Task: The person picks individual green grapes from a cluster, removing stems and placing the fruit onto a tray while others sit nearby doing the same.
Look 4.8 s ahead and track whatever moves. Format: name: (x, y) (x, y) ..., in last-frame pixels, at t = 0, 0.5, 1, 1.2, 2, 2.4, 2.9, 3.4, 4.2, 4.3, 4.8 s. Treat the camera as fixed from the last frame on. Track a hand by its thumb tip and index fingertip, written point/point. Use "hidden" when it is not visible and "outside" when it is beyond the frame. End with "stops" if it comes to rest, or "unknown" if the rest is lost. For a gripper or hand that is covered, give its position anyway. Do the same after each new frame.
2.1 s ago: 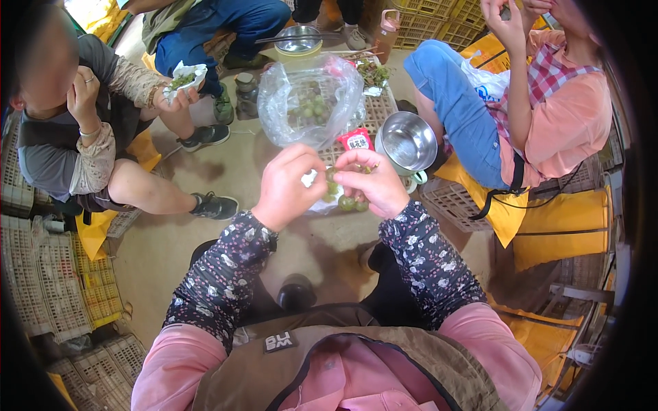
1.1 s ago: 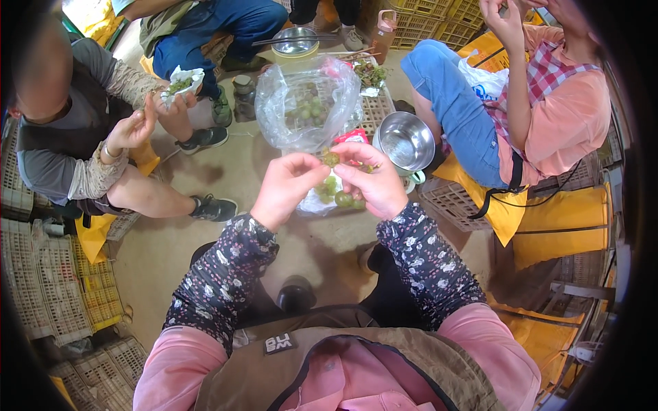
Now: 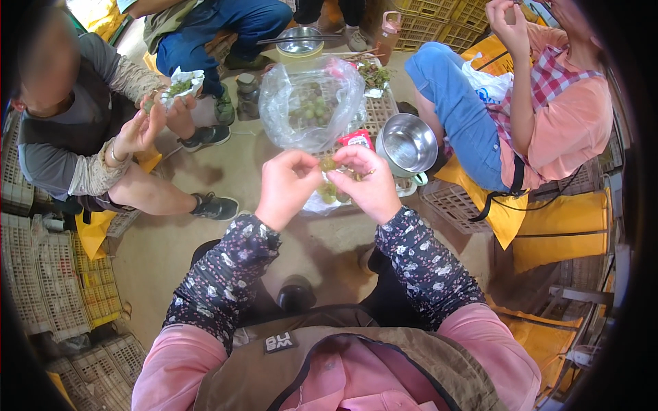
small green grape cluster: (343, 189) (343, 195) (347, 204) (348, 204) (346, 203) (344, 204) (345, 200) (342, 194) (342, 203) stops
left hand: (316, 170)/(315, 166) (313, 173)/(313, 170) (315, 169)/(315, 169) (316, 166)/(318, 160) (318, 159)/(319, 162) (318, 159)/(320, 163) (323, 170)/(320, 170) (317, 170)/(315, 168) (312, 170)/(314, 169) (311, 170)/(313, 170) (306, 158)/(306, 158)
right hand: (331, 176)/(335, 160) (333, 176)/(337, 164) (339, 169)/(332, 164) (341, 166)/(332, 163) (337, 170)/(330, 165) (339, 170)/(327, 161) (339, 165)/(334, 153) (333, 176)/(337, 162) (334, 175)/(336, 157) (337, 173)/(335, 157) (338, 170)/(329, 157)

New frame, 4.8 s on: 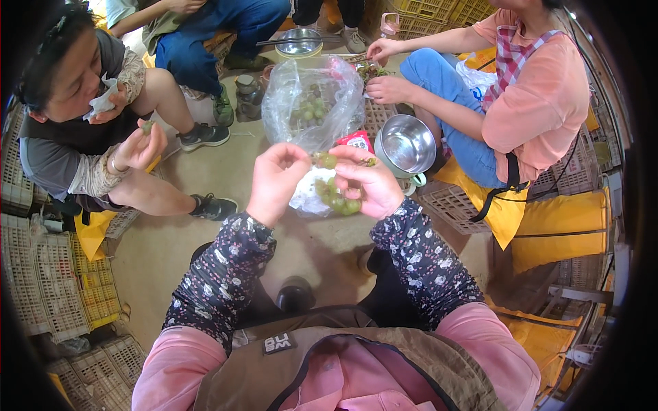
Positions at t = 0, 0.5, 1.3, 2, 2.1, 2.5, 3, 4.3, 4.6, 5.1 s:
small green grape cluster: (344, 201) (342, 193) (339, 187) (345, 193) (345, 195) (345, 200) (347, 199) (342, 189) stops
left hand: (307, 156)/(307, 156) (317, 168)/(316, 169) (313, 170)/(315, 169) (316, 171)/(317, 169) (317, 171)/(316, 169) (317, 174)/(321, 173) (318, 166)/(321, 158) (322, 169)/(319, 161) stops
right hand: (339, 167)/(330, 155) (334, 173)/(334, 156) (329, 178)/(331, 163) (330, 174)/(332, 158) (329, 173)/(332, 159) (335, 175)/(335, 163) (335, 173)/(327, 162) (333, 172)/(337, 163) stops

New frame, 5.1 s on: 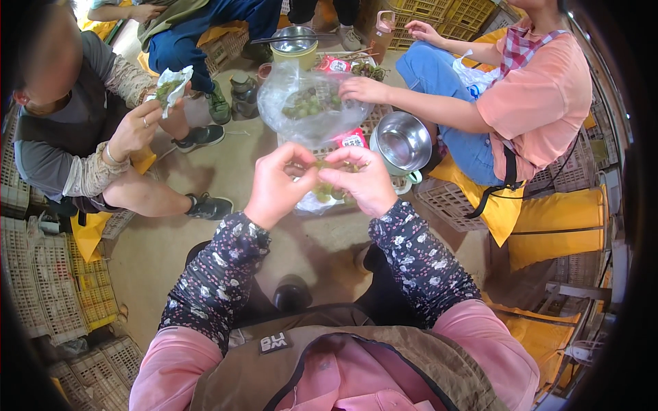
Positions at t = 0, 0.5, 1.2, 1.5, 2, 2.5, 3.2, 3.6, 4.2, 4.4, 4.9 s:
small green grape cluster: (336, 190) (336, 194) (337, 190) (341, 195) (361, 201) (393, 278) (350, 195) (347, 191) (349, 182) stops
single green grape: (320, 163) (317, 168) (319, 162) (322, 164) (345, 169) hidden hidden hidden hidden hidden hidden
single green grape: hidden hidden hidden hidden hidden hidden hidden (331, 189) (322, 180) (315, 173) (316, 176)
left hand: (314, 168)/(309, 163) (310, 170)/(307, 164) (312, 166)/(307, 157) (308, 165)/(304, 154) (308, 165)/(305, 160) (314, 182)/(316, 178) (303, 186)/(301, 181) (321, 185)/(327, 177) (326, 189)/(328, 169) stops
right hand: (324, 175)/(327, 166) (323, 178)/(325, 169) (326, 165)/(324, 157) (330, 168)/(326, 160) (354, 172)/(349, 159) (448, 341)/(433, 321) (339, 159)/(330, 154) (352, 145)/(335, 138) (344, 145)/(334, 138) (340, 154)/(332, 147) (331, 175)/(332, 167)

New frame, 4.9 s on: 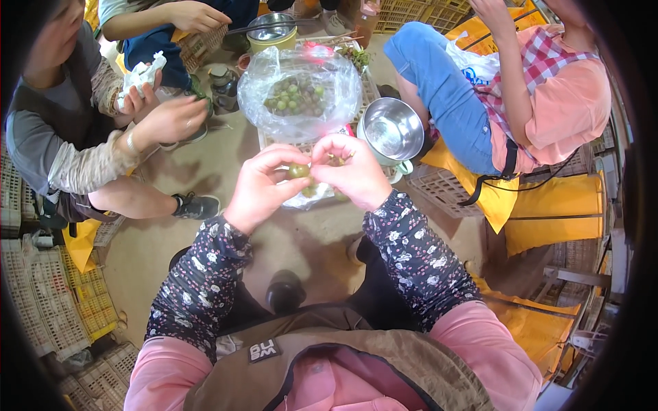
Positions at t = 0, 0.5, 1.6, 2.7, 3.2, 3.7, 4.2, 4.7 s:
small green grape cluster: (336, 180) (337, 186) (351, 184) (345, 162) (346, 163) (352, 165) (359, 182) (365, 189)
single green grape: (298, 172) (298, 174) (303, 165) (318, 155) (326, 156) (330, 158) (336, 150) (349, 149)
left hand: (305, 183)/(307, 160) (305, 185)/(306, 164) (297, 171)/(305, 150) (283, 155)/(286, 161) (271, 145)/(271, 165) (268, 144)/(272, 155) (263, 148)/(269, 150) (270, 194)/(350, 222)
right hand: (314, 169)/(315, 161) (314, 174)/(315, 167) (330, 155)/(327, 149) (316, 168)/(319, 150) (323, 168)/(328, 151) (326, 170)/(331, 154) (334, 159)/(336, 143) (351, 153)/(346, 143)

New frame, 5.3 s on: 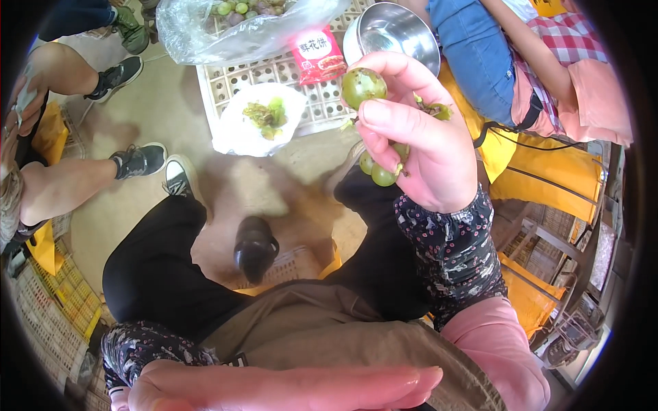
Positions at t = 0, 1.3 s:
small green grape cluster: (382, 162) (392, 177)
single green grape: (363, 88) (349, 87)
left hand: (129, 341)/(378, 376) (236, 118)/(230, 70)
right hand: (367, 105)/(356, 72) (353, 113)/(349, 78)

